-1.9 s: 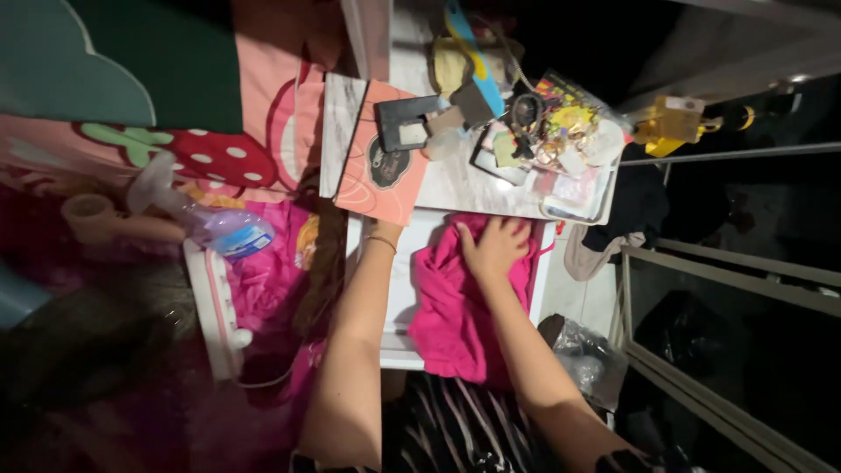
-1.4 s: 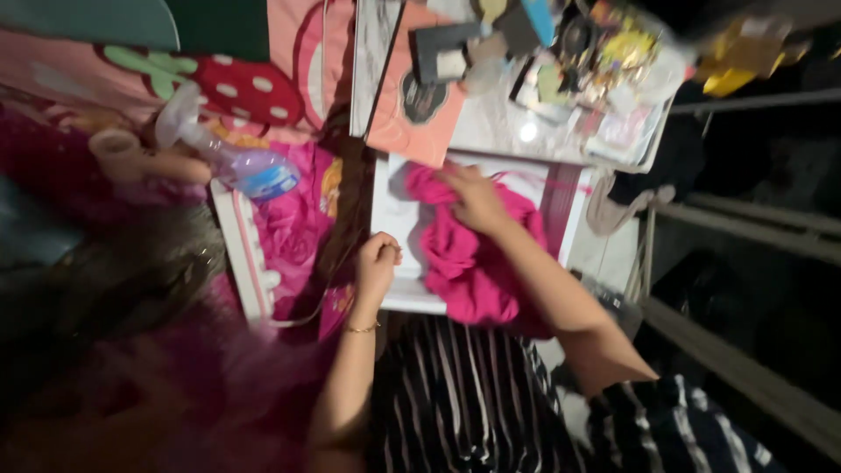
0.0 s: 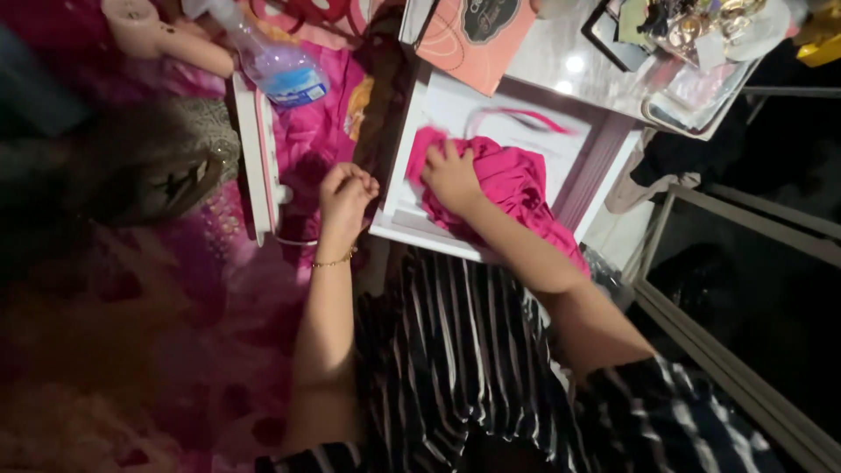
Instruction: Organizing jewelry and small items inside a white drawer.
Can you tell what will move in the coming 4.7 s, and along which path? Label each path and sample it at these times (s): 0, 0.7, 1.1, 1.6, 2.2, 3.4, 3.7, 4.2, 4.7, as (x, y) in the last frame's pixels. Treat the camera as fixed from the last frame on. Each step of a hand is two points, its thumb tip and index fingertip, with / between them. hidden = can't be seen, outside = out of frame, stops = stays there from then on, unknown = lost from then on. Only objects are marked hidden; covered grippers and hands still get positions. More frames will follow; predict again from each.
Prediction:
bright pink cloth: (502, 194) (534, 180) (529, 188) (547, 195) (733, 280) (532, 243) (537, 232) (518, 239) (527, 234)
left hand: (366, 179)/(362, 174) (367, 176)/(361, 187) (373, 171)/(368, 184) (398, 182)/(376, 183) (399, 184)/(386, 187) (409, 189)/(402, 180) (393, 158)/(382, 152) (382, 165)/(375, 169) (368, 166)/(364, 169)
right hand: (432, 180)/(431, 173) (448, 204)/(450, 198) (445, 218)/(435, 204) (485, 229)/(489, 216) (633, 314)/(643, 307) (514, 186)/(516, 179) (500, 187)/(543, 164) (446, 193)/(441, 183) (465, 195)/(469, 199)

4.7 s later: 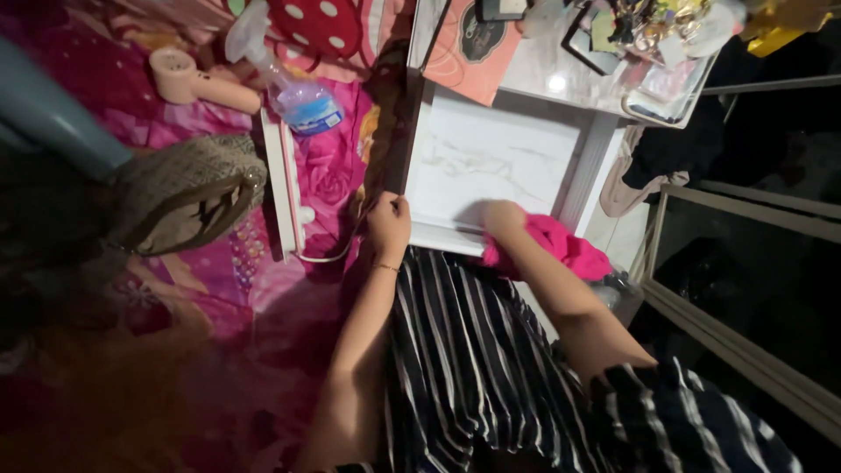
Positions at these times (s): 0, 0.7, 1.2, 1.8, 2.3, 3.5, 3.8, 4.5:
bright pink cloth: (555, 246) (526, 235) (540, 221) (550, 219) (558, 225) (619, 447) (626, 370) (458, 460)
left hand: (401, 196)/(398, 199) (402, 196)/(399, 197) (406, 176)/(403, 179) (411, 168)/(407, 173) (412, 166)/(408, 169) (459, 271)/(454, 267) (510, 321)/(506, 316) outside
right hand: (490, 215)/(493, 219) (432, 204)/(430, 202) (443, 208)/(444, 205) (475, 207)/(465, 194) (532, 206)/(538, 200) (703, 460)/(707, 457) (640, 401)/(642, 394) outside

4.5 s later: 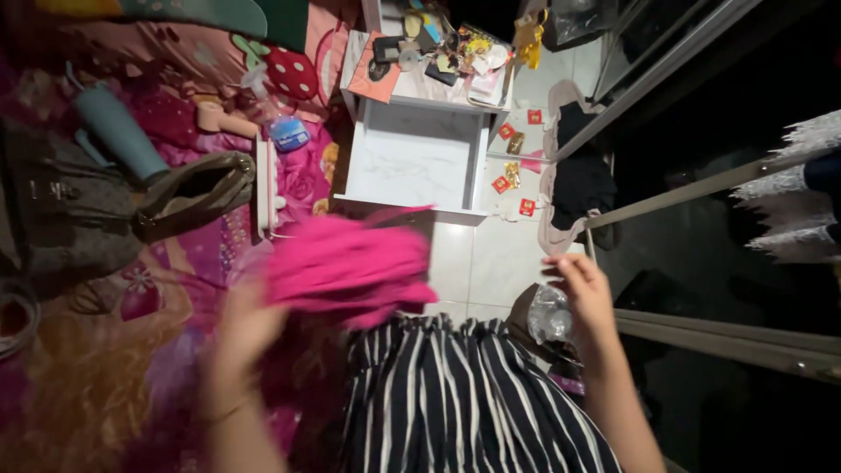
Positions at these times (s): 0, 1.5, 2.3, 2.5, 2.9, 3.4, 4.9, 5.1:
bright pink cloth: (348, 269) hidden hidden hidden hidden hidden (162, 96) (162, 96)
small metal nail clipper: hidden hidden hidden hidden outside outside (446, 13) (449, 12)
left hand: (284, 294)/(274, 279) outside outside outside outside outside (442, 18)/(456, 14) (446, 17)/(458, 12)
right hand: (564, 260)/(554, 259) (451, 14)/(438, 8) (479, 21)/(469, 20) (477, 23)/(469, 22) (477, 19)/(470, 19) outside (451, 20)/(452, 27) (454, 22)/(458, 31)

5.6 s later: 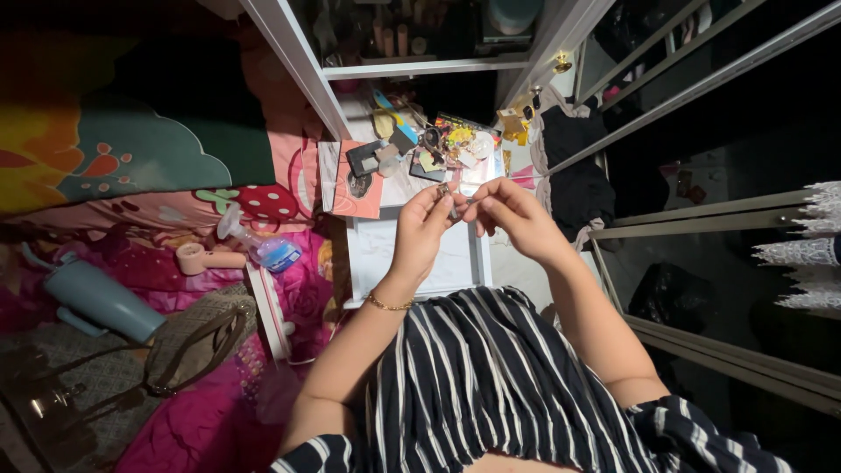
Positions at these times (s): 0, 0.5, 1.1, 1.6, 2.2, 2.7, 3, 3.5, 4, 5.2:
small metal nail clipper: (448, 194) (467, 200) (471, 204) (471, 202) (477, 210) (480, 213) (482, 212) (485, 217) (492, 222) (491, 230)
left hand: (447, 199)/(457, 187) (463, 211)/(463, 190) (466, 212)/(466, 196) (467, 210)/(464, 197) (472, 216)/(467, 208) (472, 220)/(469, 212) (472, 223)/(471, 211) (474, 226)/(476, 213) (481, 231)/(490, 213) (490, 237)/(489, 226)
right hand: (483, 202)/(478, 201) (495, 195)/(483, 187) (500, 196)/(492, 198) (486, 213)/(483, 203) (485, 222)/(487, 213) (486, 221)/(489, 214) (485, 223)/(491, 215) (487, 226)/(492, 213) (495, 231)/(500, 214) (499, 242)/(508, 238)

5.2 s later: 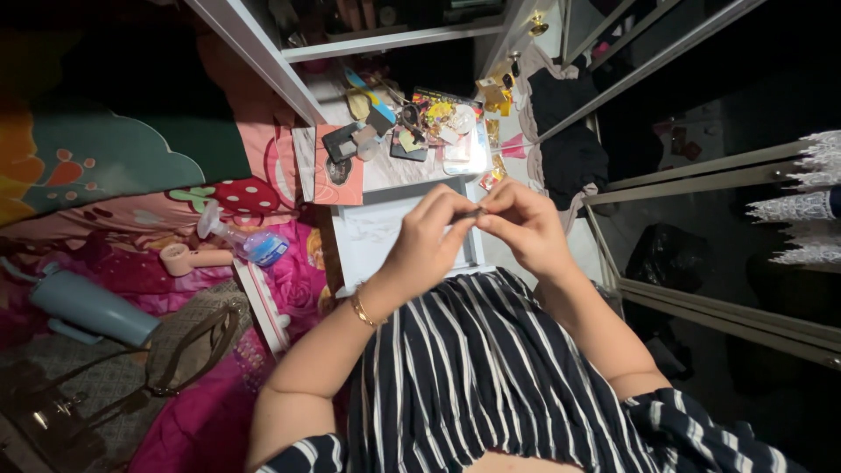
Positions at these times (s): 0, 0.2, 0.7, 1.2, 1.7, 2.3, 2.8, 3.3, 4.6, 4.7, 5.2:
small metal nail clipper: (473, 213) (467, 208) (477, 216) (485, 217) (475, 203) (459, 178) (455, 178) (456, 182) (442, 174) (443, 174) (463, 200)
left hand: (471, 221)/(469, 209) (463, 215)/(460, 201) (467, 226)/(469, 208) (474, 231)/(477, 213) (469, 212)/(468, 198) (456, 189)/(450, 179) (452, 190)/(446, 193) (453, 197)/(451, 186) (437, 181)/(431, 177) (438, 185)/(429, 177) (441, 204)/(445, 189)
right hand: (483, 224)/(492, 219) (473, 220)/(478, 210) (483, 224)/(491, 218) (490, 225)/(475, 208) (482, 211)/(479, 203) (467, 189)/(469, 183) (460, 189)/(461, 173) (461, 191)/(459, 178) (446, 179)/(438, 169) (446, 181)/(439, 172) (471, 209)/(462, 194)

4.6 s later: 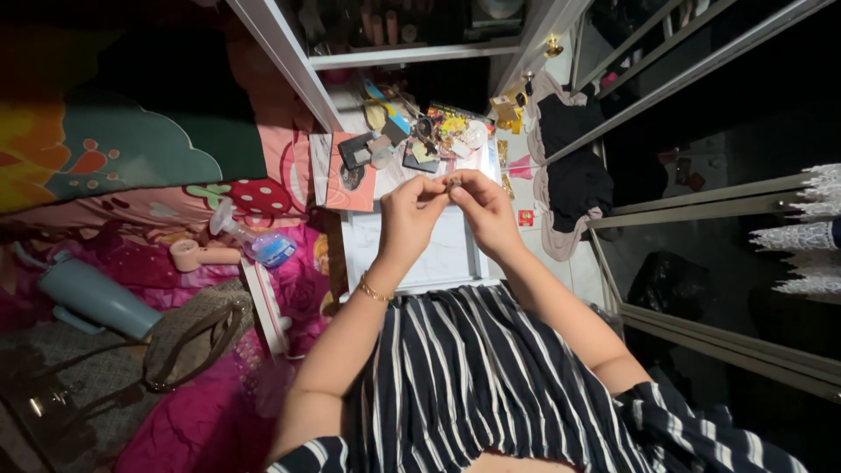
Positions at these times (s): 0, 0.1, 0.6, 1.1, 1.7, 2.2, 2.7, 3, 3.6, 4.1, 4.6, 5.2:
small metal nail clipper: (451, 187) (453, 186) (473, 211) (471, 224) (474, 223) (470, 214) (468, 207) (467, 209) (459, 216) (472, 207) (470, 205) (478, 208)
left hand: (446, 193)/(440, 188) (447, 196)/(439, 188) (451, 214)/(457, 199) (449, 225)/(462, 214) (462, 235)/(471, 210) (470, 225)/(472, 210) (463, 213)/(468, 203) (460, 213)/(466, 211) (469, 222)/(469, 216) (463, 215)/(475, 218) (464, 216)/(464, 209) (472, 220)/(472, 215)
right hand: (455, 191)/(448, 181) (455, 193)/(448, 184) (480, 220)/(472, 205) (484, 226)/(478, 218) (494, 214)/(485, 213) (490, 211)/(484, 216) (486, 205)/(482, 218) (487, 205)/(484, 217) (489, 213)/(492, 209) (494, 209)/(489, 198) (486, 209)/(486, 199) (495, 207)/(496, 199)

